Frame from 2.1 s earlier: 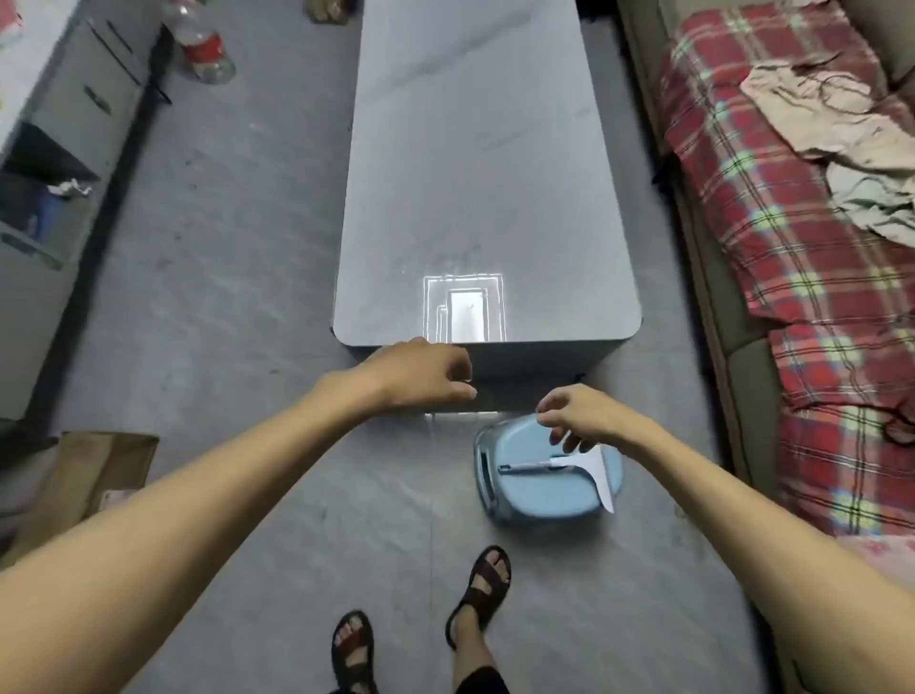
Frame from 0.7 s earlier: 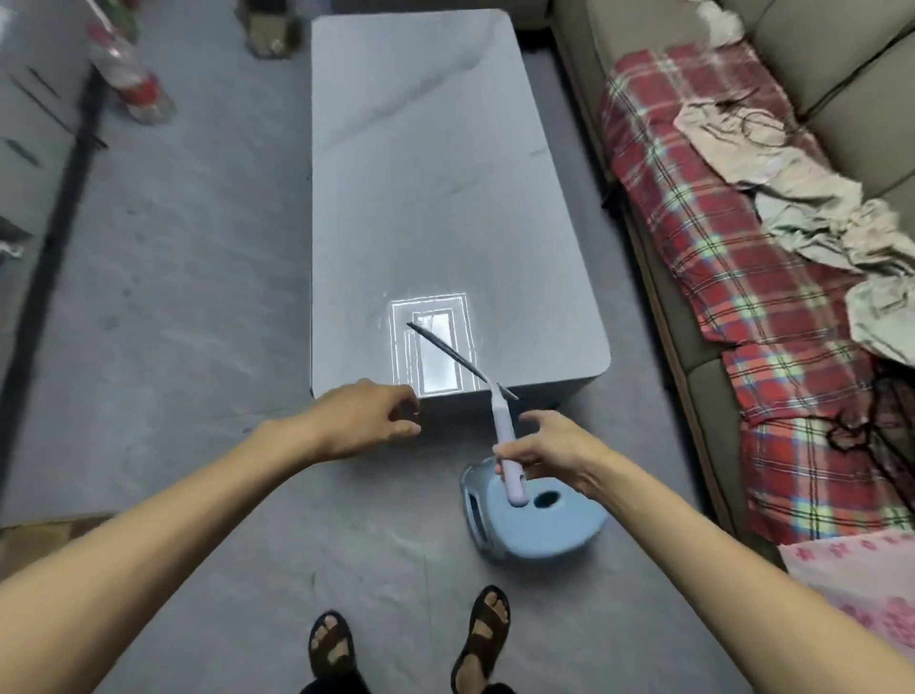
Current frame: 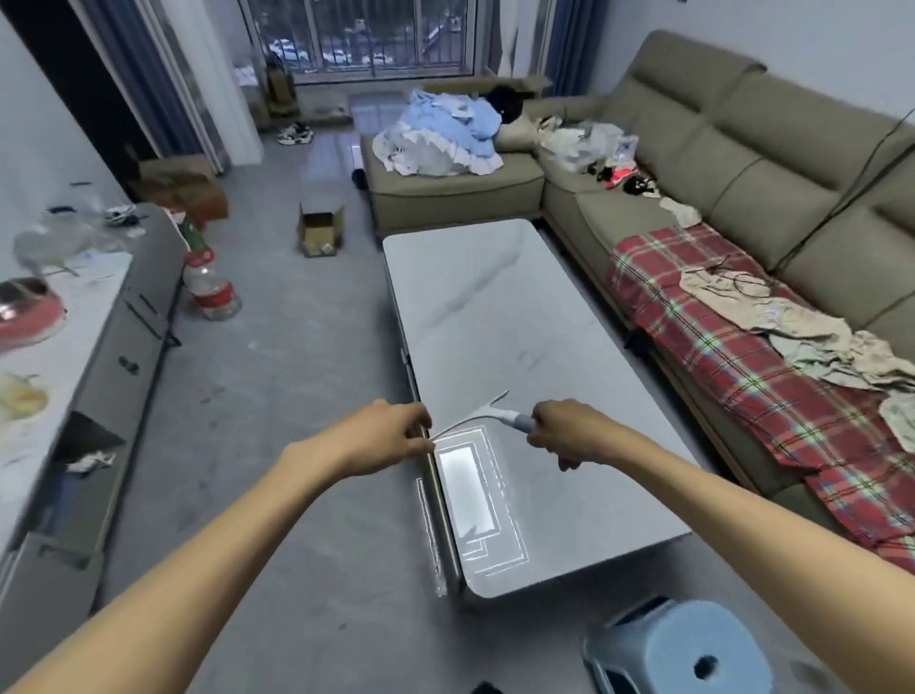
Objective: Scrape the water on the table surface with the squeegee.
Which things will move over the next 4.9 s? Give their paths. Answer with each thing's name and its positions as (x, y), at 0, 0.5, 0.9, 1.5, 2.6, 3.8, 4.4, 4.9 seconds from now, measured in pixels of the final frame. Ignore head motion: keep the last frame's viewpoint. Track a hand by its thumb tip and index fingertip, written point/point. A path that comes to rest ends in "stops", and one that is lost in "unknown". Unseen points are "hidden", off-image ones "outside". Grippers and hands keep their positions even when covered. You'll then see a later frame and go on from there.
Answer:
white squeegee: (489, 414) (392, 277) (383, 201) (442, 180) (523, 210) (512, 222) (494, 224) (529, 224)
left hand: (430, 437)/(429, 424) (333, 284)/(349, 285) (332, 205)/(342, 212) (393, 169)/(403, 174) (459, 231)/(465, 234) (459, 226)/(463, 231) (454, 225)/(458, 226) (451, 224)/(452, 217)
right hand: (521, 425)/(535, 441) (408, 282)/(423, 295) (399, 216)/(397, 212) (449, 189)/(448, 194) (516, 214)/(520, 214) (507, 219)/(507, 220) (487, 227)/(494, 222) (519, 223)/(524, 225)

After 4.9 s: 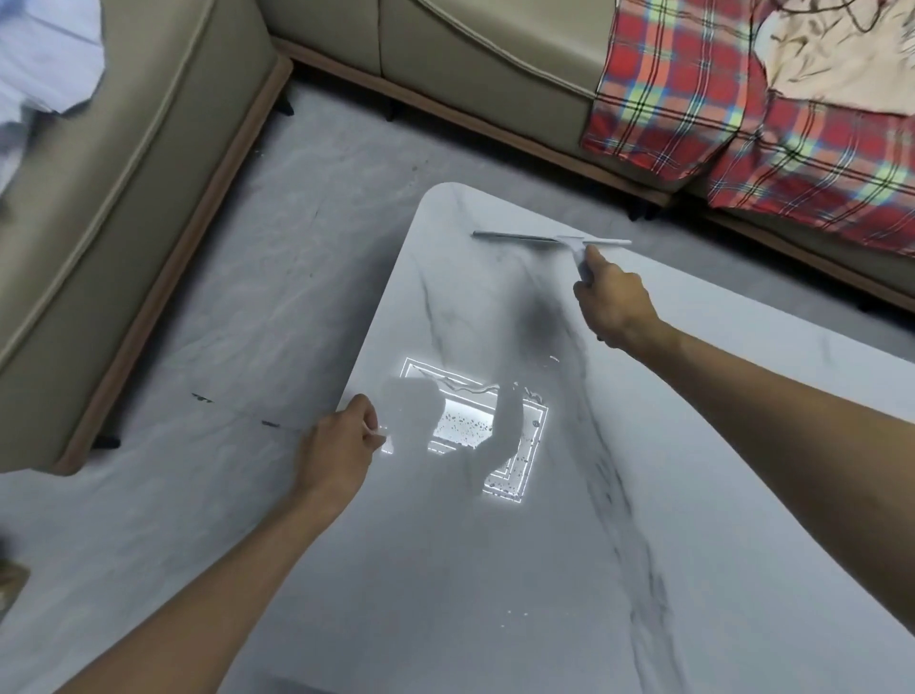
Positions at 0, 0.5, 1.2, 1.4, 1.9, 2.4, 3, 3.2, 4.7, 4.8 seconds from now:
white squeegee: (570, 245) (570, 356) (511, 424) (516, 442) (408, 499) (434, 572) (500, 570) (483, 593) outside (317, 686)
left hand: (372, 435)/(365, 431) (353, 435)/(348, 426) (334, 466)/(338, 469) (325, 488)/(328, 491) (301, 536)/(295, 511) (306, 630)/(298, 597) (311, 668)/(313, 634) (287, 666)/(289, 637) (221, 673)/(221, 668) (232, 687)/(222, 666)
right hand: (589, 287)/(581, 271) (602, 392)/(583, 351) (579, 480)/(542, 428) (578, 492)/(547, 440) (481, 520)/(443, 492) (501, 583)/(461, 551) (576, 598)/(544, 558) (560, 624)/(524, 582) (368, 693)/(330, 663) (395, 681)/(349, 656)

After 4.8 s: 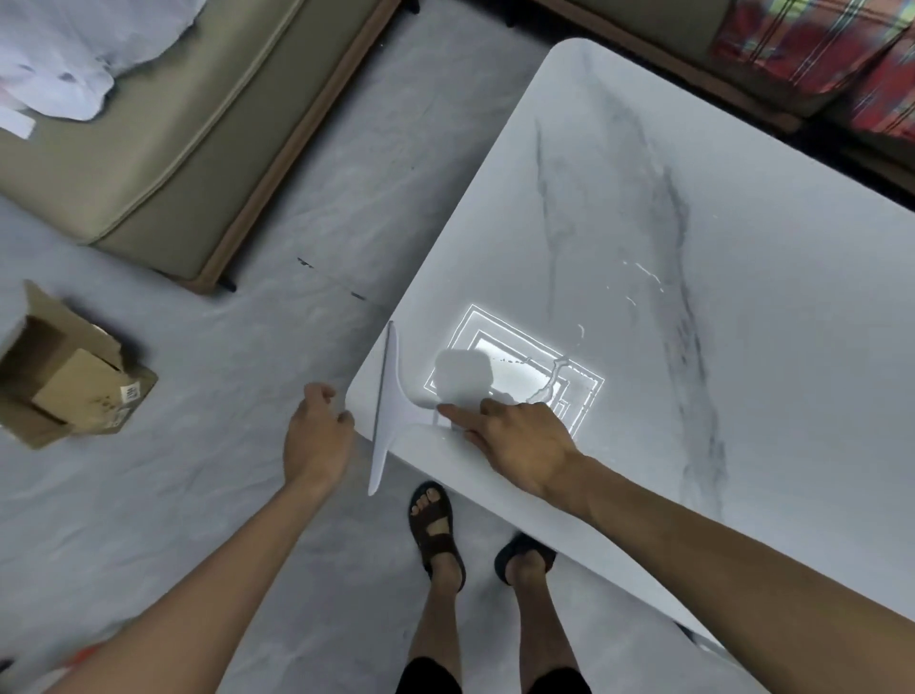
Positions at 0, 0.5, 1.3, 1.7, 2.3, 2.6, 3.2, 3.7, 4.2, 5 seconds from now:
white squeegee: (409, 414) (565, 422) (633, 456) (744, 475) (484, 439) (457, 367) (736, 368) (781, 95) (781, 261) (839, 250)
left hand: (338, 410)/(331, 396) (401, 424)/(400, 406) (460, 470)/(459, 453) (516, 467)/(515, 448) (388, 406)/(376, 387) (393, 379)/(377, 350) (533, 347)/(528, 316) (577, 322)/(567, 288) (583, 315)/(581, 296) (576, 315)/(580, 301)
right hand: (472, 429)/(437, 400) (626, 457)/(599, 420) (712, 484)/(679, 453) (824, 505)/(786, 475) (532, 429)/(498, 414) (510, 365)/(480, 352) (816, 398)/(783, 373) (797, 131)/(784, 145) (846, 311)/(817, 278) (868, 296)/(852, 281)

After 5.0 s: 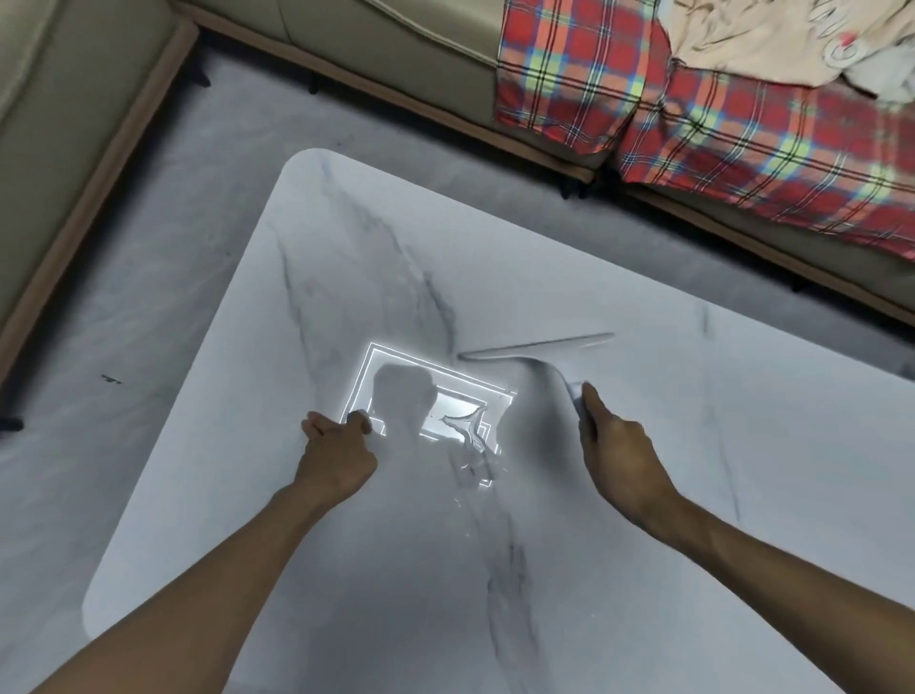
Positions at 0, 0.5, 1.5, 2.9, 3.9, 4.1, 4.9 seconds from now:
white squeegee: (560, 363) (571, 256) (587, 337) (613, 335) (629, 504) (549, 616) (499, 618)
left hand: (345, 451)/(358, 426) (346, 445)/(354, 418) (413, 486)/(407, 452) (422, 482)/(420, 453) (399, 617)/(395, 600) (361, 658)/(359, 667) outside/(395, 675)
right hand: (584, 414)/(579, 390) (578, 286)/(569, 294) (615, 359)/(608, 353) (636, 356)/(628, 349) (667, 577)/(658, 530) outside/(584, 629) (577, 640)/(556, 608)

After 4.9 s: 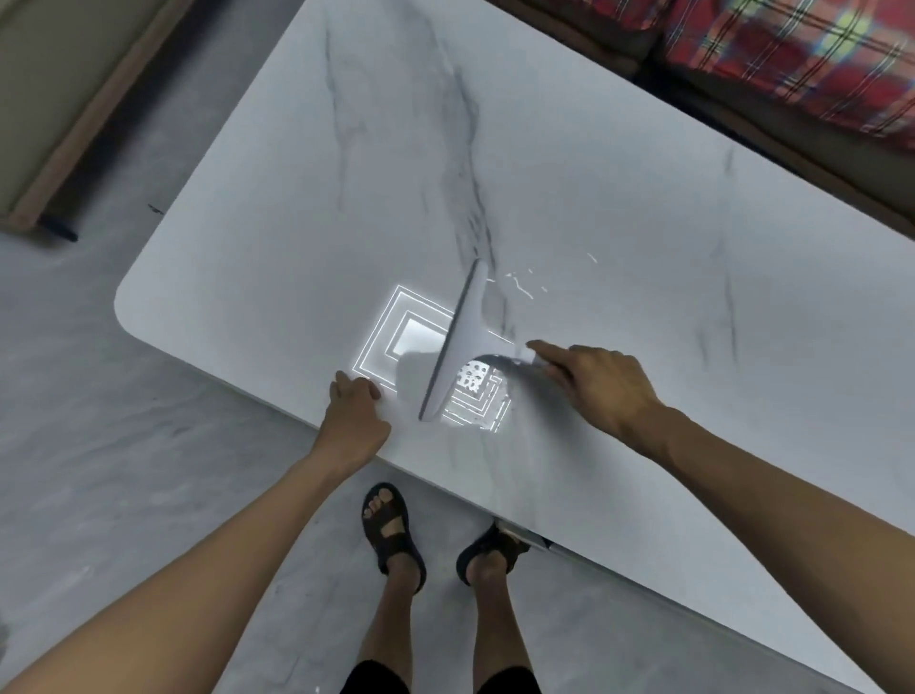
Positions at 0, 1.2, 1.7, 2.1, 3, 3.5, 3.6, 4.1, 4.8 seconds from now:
white squeegee: (483, 345) (556, 457) (569, 443) (424, 359) (710, 133) (725, 230) (749, 242) (774, 149) (825, 132)
left hand: (373, 426)/(381, 402) (400, 457)/(410, 443) (408, 422)/(408, 407) (356, 360)/(358, 349) (535, 288)/(542, 274) (557, 286)/(557, 279) (563, 280)/(566, 274) (584, 301)/(579, 291) (587, 299)/(585, 294)
right hand: (554, 362)/(538, 347) (635, 481)/(610, 453) (635, 457)/(607, 431) (477, 353)/(449, 339) (749, 163)/(736, 163) (765, 279)/(750, 249) (796, 269)/(775, 249) (791, 176)/(783, 169) (824, 162)/(802, 176)

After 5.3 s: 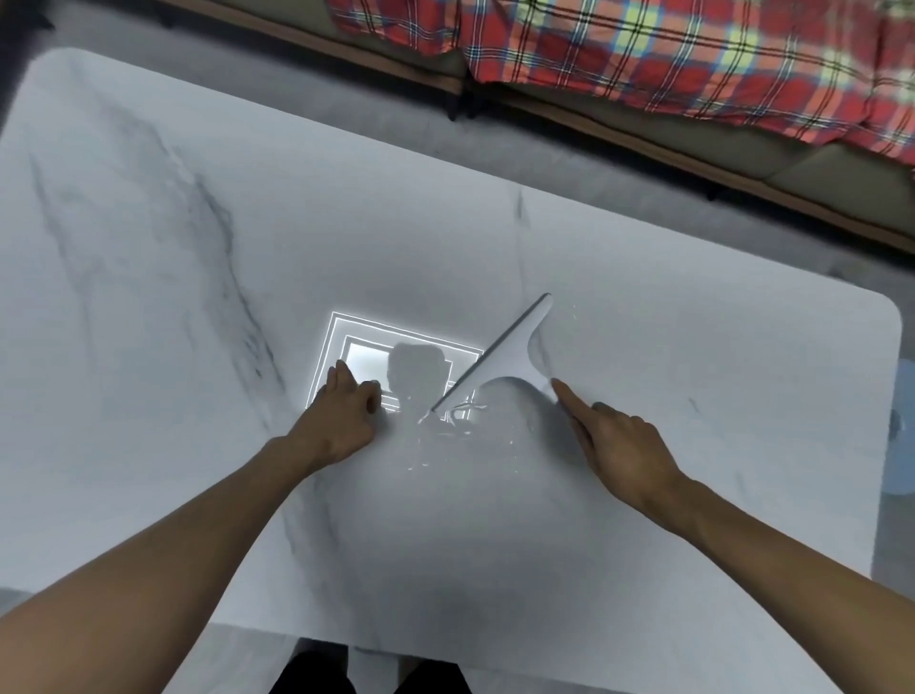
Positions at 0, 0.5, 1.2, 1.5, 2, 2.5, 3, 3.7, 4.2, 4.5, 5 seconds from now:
white squeegee: (518, 366) (584, 303) (392, 401) (479, 482) (409, 583) (312, 630) (588, 585) (320, 601) (573, 572) (402, 662) (281, 591)
left hand: (352, 428)/(367, 414) (350, 428)/(341, 440) (297, 522)/(293, 528) (313, 577)/(313, 554) (269, 573)/(273, 575) (259, 639)/(262, 616) (401, 622)/(397, 604) (271, 612)/(271, 600) (366, 618)/(377, 601) (249, 622)/(254, 603) (235, 629)/(239, 610)
right hand: (578, 418)/(558, 376) (621, 341)/(612, 314) (451, 448)/(427, 406) (556, 531)/(527, 490) (479, 620)/(457, 567) (387, 624)/(362, 596) (662, 629)/(634, 587) (378, 591)/(360, 563) (644, 627)/(618, 578) (454, 661)/(426, 626) (335, 583)/(321, 560)

